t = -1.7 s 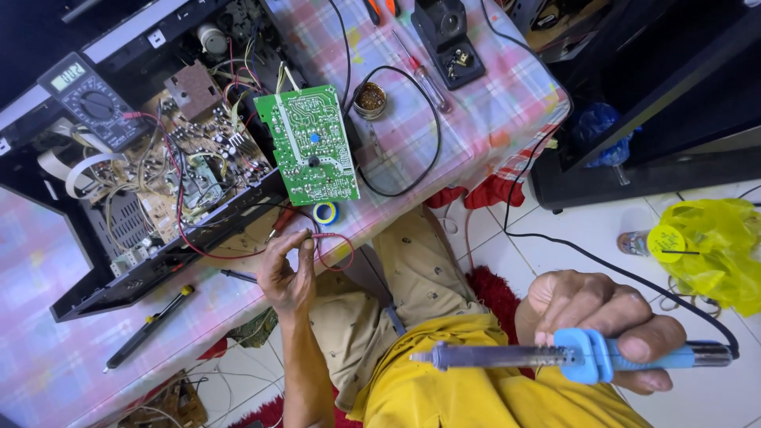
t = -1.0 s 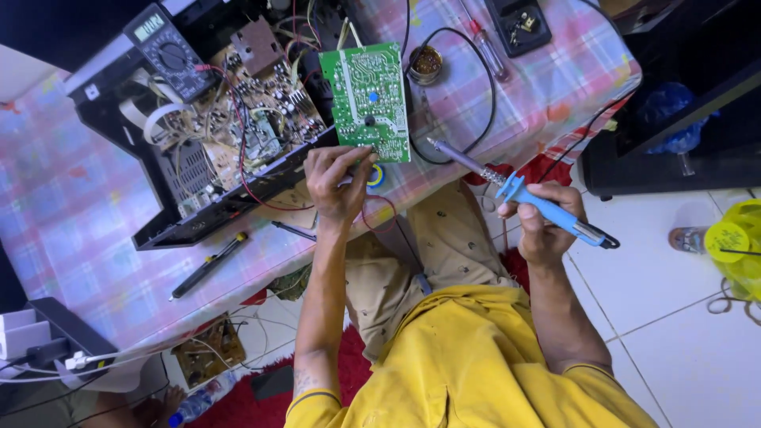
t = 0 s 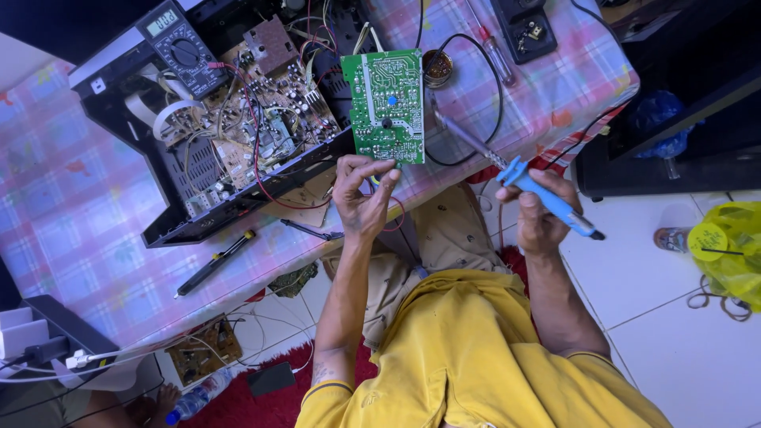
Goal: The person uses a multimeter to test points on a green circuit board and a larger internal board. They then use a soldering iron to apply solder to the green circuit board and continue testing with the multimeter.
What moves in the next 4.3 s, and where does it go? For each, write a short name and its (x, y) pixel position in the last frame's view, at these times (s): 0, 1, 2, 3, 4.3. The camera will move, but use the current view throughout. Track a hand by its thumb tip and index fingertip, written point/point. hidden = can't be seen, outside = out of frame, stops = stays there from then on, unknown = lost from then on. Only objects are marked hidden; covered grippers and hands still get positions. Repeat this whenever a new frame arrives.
blue-handled soldering iron: (517, 175) (460, 154) (468, 134) (456, 135) (464, 140)
tiny green electronic component: (397, 165) (422, 178) (420, 172) (408, 177) (368, 165)
left hand: (396, 170)/(390, 161) (419, 182)/(413, 174) (415, 176)/(412, 169) (405, 180)/(401, 175) (365, 169)/(362, 162)
right hand: (525, 195)/(533, 174) (442, 193)/(447, 182) (430, 179)/(455, 167) (419, 182)/(446, 164) (432, 189)/(450, 172)

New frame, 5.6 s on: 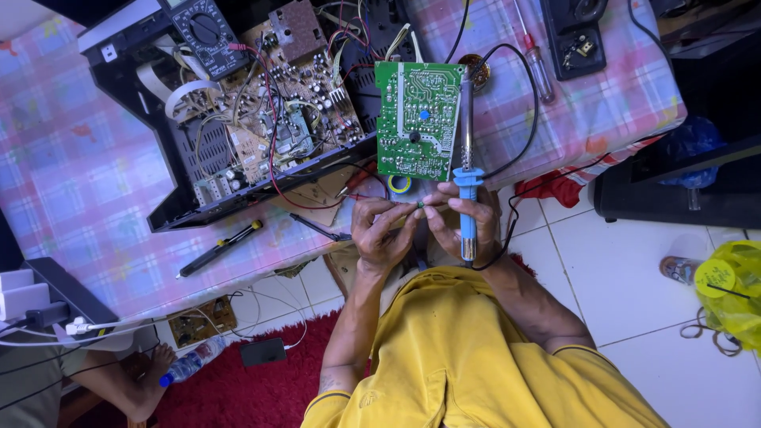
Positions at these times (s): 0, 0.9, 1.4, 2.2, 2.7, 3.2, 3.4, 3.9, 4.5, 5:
blue-handled soldering iron: (467, 172) (478, 175) (499, 179) (503, 179) (507, 184) (504, 186) (502, 197) (509, 210) (509, 222) (508, 223)
tiny green electronic component: (421, 206) (425, 206) (439, 210) (445, 210) (448, 215) (416, 205) (404, 195) (408, 181) stops
left hand: (416, 209)/(412, 205) (421, 211)/(418, 205) (436, 216)/(430, 210) (443, 217)/(439, 212) (445, 220)/(441, 215) (413, 211)/(409, 206) (403, 199)/(399, 195) (407, 186)/(404, 181) (411, 180)/(410, 175) (410, 185)/(409, 182)
right hand: (426, 208)/(446, 203) (436, 215)/(466, 204) (449, 218)/(487, 207) (454, 216)/(491, 207) (456, 221)/(495, 212) (495, 218)/(484, 209) (511, 221)/(520, 190) (518, 227)/(525, 202) (515, 234)/(516, 213) (514, 236)/(514, 216)

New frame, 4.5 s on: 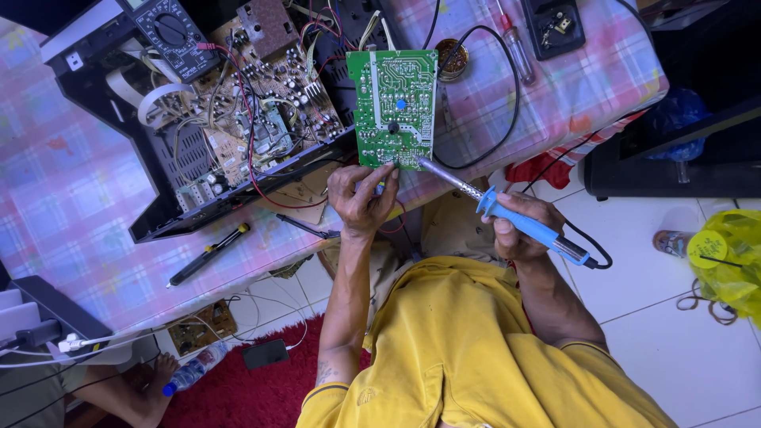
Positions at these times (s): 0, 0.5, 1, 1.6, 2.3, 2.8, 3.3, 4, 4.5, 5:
blue-handled soldering iron: (495, 207) (494, 208) (491, 209) (488, 208) (486, 209) (480, 212) (478, 213) (494, 207) (445, 191) (445, 182)
tiny green electronic component: (396, 164) (396, 170) (392, 173) (397, 166) (398, 164) (399, 164) (401, 165) (401, 176) (418, 211) (418, 202)
left hand: (393, 171)/(392, 166) (393, 176)/(392, 172) (391, 178)/(388, 178) (394, 166)/(395, 163) (394, 166)/(395, 163) (395, 166)/(395, 164) (394, 166)/(396, 164) (399, 178)/(401, 177) (418, 214)/(412, 212) (420, 206)/(414, 201)
right hand: (501, 219)/(501, 197) (500, 220)/(499, 200) (499, 223)/(499, 202) (495, 219)/(495, 200) (499, 222)/(493, 205) (487, 220)/(484, 210) (487, 227)/(482, 207) (489, 229)/(490, 210) (426, 211)/(435, 210) (425, 202)/(435, 199)

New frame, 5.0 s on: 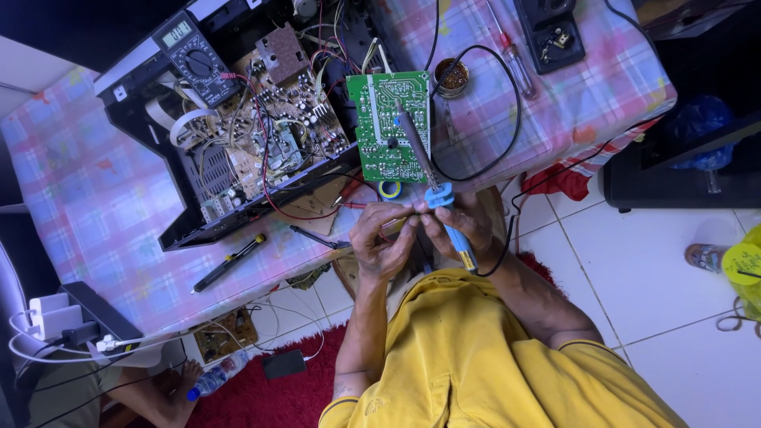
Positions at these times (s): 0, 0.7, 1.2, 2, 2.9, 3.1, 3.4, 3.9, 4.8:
blue-handled soldering iron: (439, 194) (468, 202) (474, 215) (472, 223) (493, 219) (504, 214) (503, 215) (480, 222) (471, 220)
tiny green electronic component: (414, 213) (392, 179) (394, 178) (394, 177) (388, 179) (383, 181) (382, 181) (394, 179) (395, 177)
left hand: (417, 217)/(410, 212) (393, 182)/(382, 198) (393, 182)/(386, 202) (394, 183)/(387, 207) (387, 181)/(368, 196) (381, 183)/(363, 199) (379, 185)/(362, 206) (393, 178)/(378, 208) (393, 180)/(378, 212)
right hand: (421, 213)/(428, 209) (457, 224)/(462, 216) (476, 233)/(480, 212) (474, 234)/(474, 218) (493, 227)/(497, 211) (501, 222)/(510, 210) (504, 222)/(505, 214) (484, 231)/(488, 215) (474, 228)/(476, 216)

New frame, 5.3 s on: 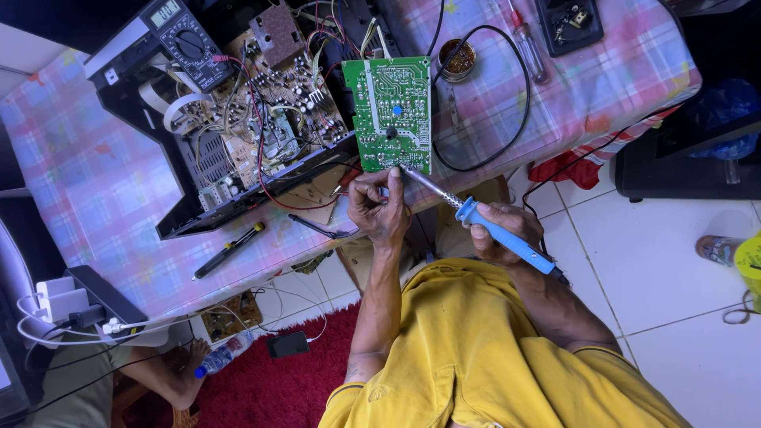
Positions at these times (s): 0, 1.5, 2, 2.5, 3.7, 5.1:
blue-handled soldering iron: (471, 213) (473, 217) (470, 216) (468, 219) (502, 218) outside
left hand: (395, 168)/(380, 201) (395, 168)/(380, 193) (394, 169)/(380, 189) (396, 170)/(379, 190) (395, 171)/(379, 180) (362, 188)/(346, 183)
right hand: (475, 223)/(476, 211) (478, 228)/(479, 212) (473, 225)/(471, 219) (468, 229)/(469, 223) (512, 220)/(516, 201) outside

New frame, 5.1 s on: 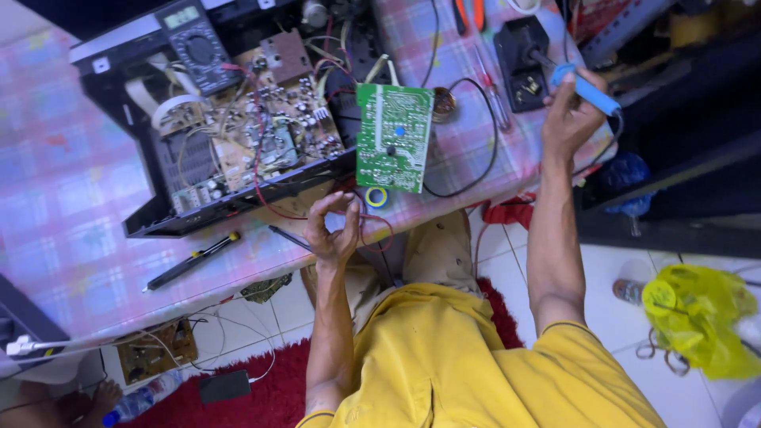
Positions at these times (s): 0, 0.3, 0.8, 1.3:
looped black power cord: (495, 143) (495, 143) (495, 143) (511, 149)
left hand: (352, 205)/(339, 198) (327, 212)/(320, 207) (337, 211)/(334, 208) (339, 209)/(339, 208)
right hand: (574, 78)/(574, 73) (570, 81)/(551, 89) (455, 161)/(463, 151) (455, 179)/(453, 173)

